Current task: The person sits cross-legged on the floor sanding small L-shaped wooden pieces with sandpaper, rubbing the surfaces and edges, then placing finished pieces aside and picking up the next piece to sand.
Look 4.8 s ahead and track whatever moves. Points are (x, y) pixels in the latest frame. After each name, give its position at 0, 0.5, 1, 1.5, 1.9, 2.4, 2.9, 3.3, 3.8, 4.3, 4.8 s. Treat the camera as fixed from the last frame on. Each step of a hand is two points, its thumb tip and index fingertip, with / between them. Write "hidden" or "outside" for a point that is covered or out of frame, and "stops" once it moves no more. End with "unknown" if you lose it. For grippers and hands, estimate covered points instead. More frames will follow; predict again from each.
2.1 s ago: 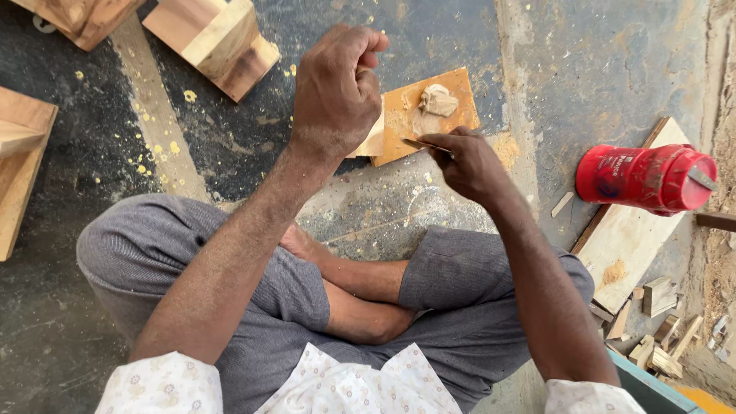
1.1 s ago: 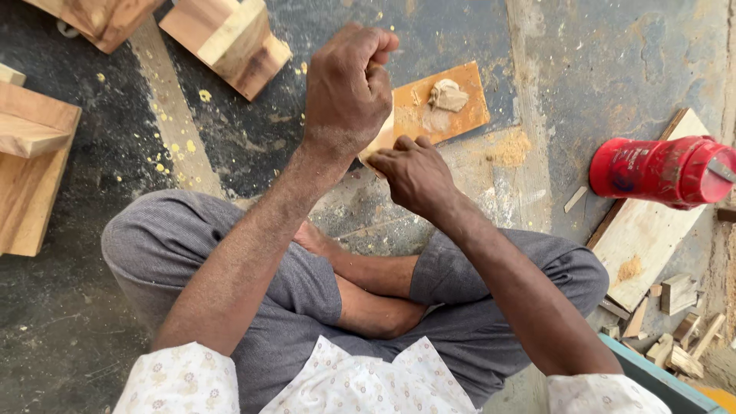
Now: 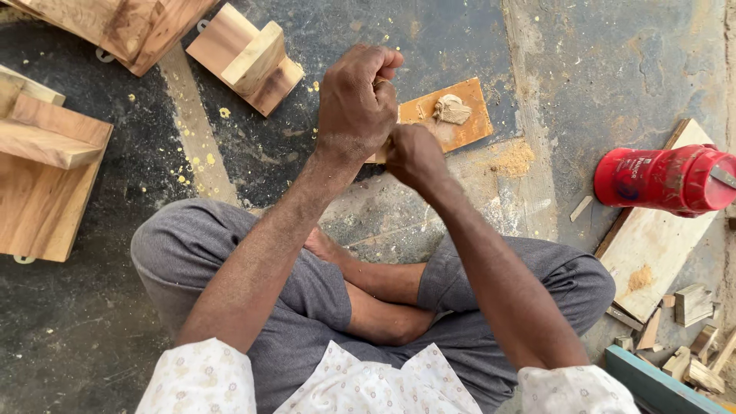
L-shaped wooden shelf with dark knot: (378, 152) (382, 141) (382, 145) (379, 158) (379, 156) (384, 146) (367, 116) (359, 111) (380, 123) (350, 194) (357, 188)
flat dark metal putty scraper: hidden hidden hidden hidden hidden (424, 171) (424, 144) (384, 147) (432, 212) (441, 226) (447, 231)
left hand: (375, 78)/(393, 64) (375, 75)/(393, 61) (375, 77)/(393, 63) (379, 73)/(393, 66) (376, 78)/(391, 63) (374, 73)/(392, 64) (368, 13)/(386, 9) outside (388, 32)/(381, 60) (249, 105)/(270, 130) (266, 101)/(289, 123)
right hand: (397, 146)/(392, 154) (381, 158)/(378, 160) (392, 164)/(382, 164) (405, 163)/(383, 158) (393, 128)/(381, 128) (430, 183)/(424, 170) (424, 154)/(419, 150) (383, 159)/(381, 149) (438, 206)/(440, 199) (445, 237)/(441, 218) (449, 239)/(443, 220)

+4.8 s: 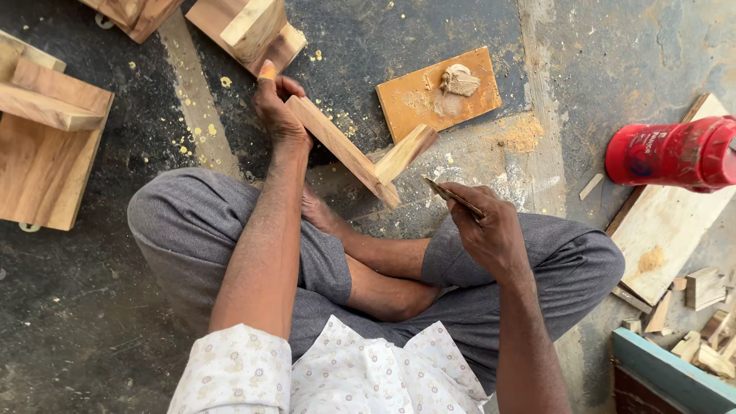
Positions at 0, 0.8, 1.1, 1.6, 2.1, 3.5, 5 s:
L-shaped wooden shelf with dark knot: (359, 158) (367, 156) (368, 161) (372, 156) (371, 156) (369, 162) (375, 179)
flat dark metal putty scraper: (449, 195) (419, 195) (401, 164) (367, 197) (411, 178) (539, 236) (399, 193)
left hand: (266, 65)/(290, 88) (288, 54)/(298, 91) (286, 55)/(299, 91) (286, 49)/(301, 88) (286, 51)/(299, 85) (281, 84)/(326, 129) (389, 109)/(399, 124)
right hand: (451, 204)/(445, 185) (416, 218)/(399, 193) (416, 182)/(408, 160) (382, 201)/(373, 182) (416, 195)/(400, 178) (550, 232)/(553, 201) (415, 234)/(387, 221)

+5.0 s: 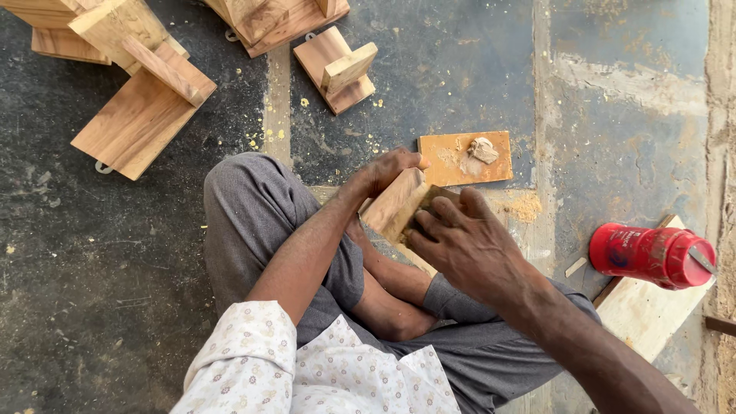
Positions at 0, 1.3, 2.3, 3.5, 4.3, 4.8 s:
L-shaped wooden shelf with dark knot: (397, 213) (404, 207) (403, 208) (415, 197) (414, 199) (398, 199)
flat dark metal putty scraper: (428, 214) (436, 188) (429, 195) (461, 230) (444, 191) (433, 166)
left hand: (423, 160)/(426, 175) (415, 150)/(420, 170) (403, 146)/(400, 170) (393, 133)/(405, 153) (403, 135)/(414, 160) (408, 137)/(422, 158)
right hand: (434, 249)/(413, 234) (444, 223)/(420, 202) (445, 221)/(431, 219) (471, 251)/(449, 226) (474, 248)/(447, 228) (435, 214)/(402, 201)

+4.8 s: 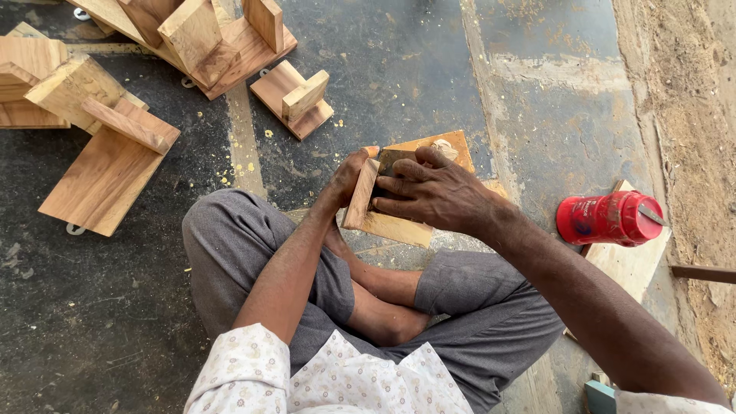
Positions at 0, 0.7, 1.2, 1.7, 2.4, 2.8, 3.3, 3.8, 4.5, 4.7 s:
L-shaped wooden shelf with dark knot: (373, 205) (377, 209) (378, 201) (363, 212) (360, 216) (357, 217) (367, 207) (370, 216) (386, 220) (378, 216)
flat dark metal putty scraper: (397, 168) (396, 180) (435, 212) (396, 200) (397, 226) (399, 226) (403, 202) (398, 202) (463, 210) (427, 198)
left hand: (371, 146)/(388, 163) (381, 155)/(394, 168) (364, 148)/(378, 159) (358, 154)/(370, 158) (363, 154)/(363, 182) (358, 152)/(362, 180) (371, 155)/(379, 168) (377, 161)/(382, 164) (374, 154)/(372, 174) (372, 155)/(369, 178)
right hand: (407, 211)/(375, 204) (410, 219)/(385, 213) (436, 200)/(437, 182) (394, 183)/(404, 184) (396, 216)/(391, 217) (396, 214)/(392, 198) (412, 234)/(381, 224) (406, 242)/(395, 236) (471, 242)/(442, 232) (440, 235)/(409, 224)

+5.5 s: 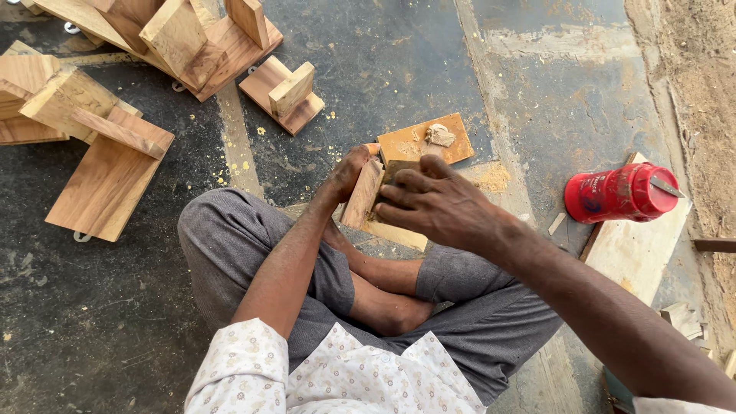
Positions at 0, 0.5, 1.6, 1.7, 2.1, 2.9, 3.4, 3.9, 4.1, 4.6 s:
L-shaped wooden shelf with dark knot: (370, 204) (371, 204) (388, 210) (387, 208) (374, 200) (343, 160) (325, 145) (355, 180) (371, 187) (340, 161)
flat dark metal putty scraper: (397, 179) (393, 189) (453, 195) (479, 204) (405, 195) (509, 241) (491, 256) (491, 263) (492, 267) (471, 227)
left hand: (369, 142)/(385, 157) (377, 144)/(381, 168) (381, 146)/(387, 158) (376, 143)/(388, 156) (367, 143)/(385, 157) (321, 128)/(351, 138) (310, 128)/(334, 143) (330, 146)/(334, 161) (361, 168)/(353, 177) (275, 126)/(299, 145)
right hand: (409, 216)/(380, 211) (400, 224)/(389, 220) (458, 228)/(440, 223) (496, 226)/(460, 221) (413, 231)/(392, 225) (516, 247)/(517, 226) (499, 259)/(501, 240) (501, 264)/(500, 246) (503, 268)/(502, 248) (481, 222)/(482, 208)

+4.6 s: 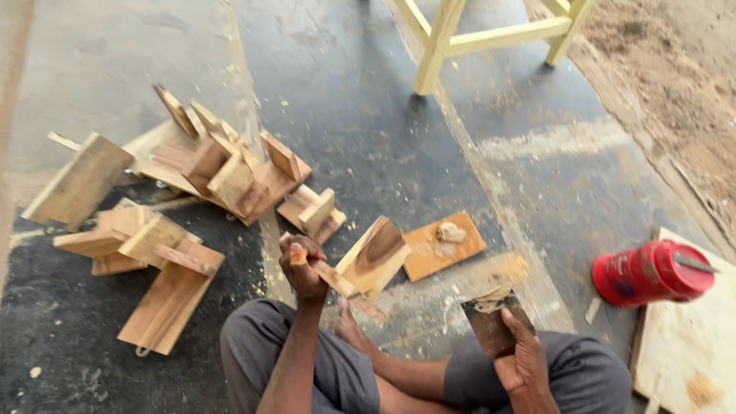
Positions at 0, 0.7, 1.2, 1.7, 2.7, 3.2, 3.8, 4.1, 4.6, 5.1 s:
L-shaped wooden shelf with dark knot: (354, 270) (339, 287) (343, 286) (356, 307) (241, 351) outside outside outside outside outside
flat dark metal putty scraper: (497, 321) (470, 257) (446, 262) (446, 262) (446, 262) hidden hidden hidden hidden hidden
left hand: (297, 248)/(319, 260) (272, 252)/(304, 265) (299, 264)/(320, 267) (314, 320)/(285, 279) (150, 387)/(170, 402) outside outside outside outside outside
right hand: (505, 315)/(504, 299) (475, 251)/(473, 242) (445, 272)/(434, 269) (423, 342)/(438, 274) outside/(358, 307) (313, 314)/(313, 278) (374, 280)/(377, 259) (379, 281)/(382, 261) (379, 281)/(382, 263) (318, 290)/(308, 281)

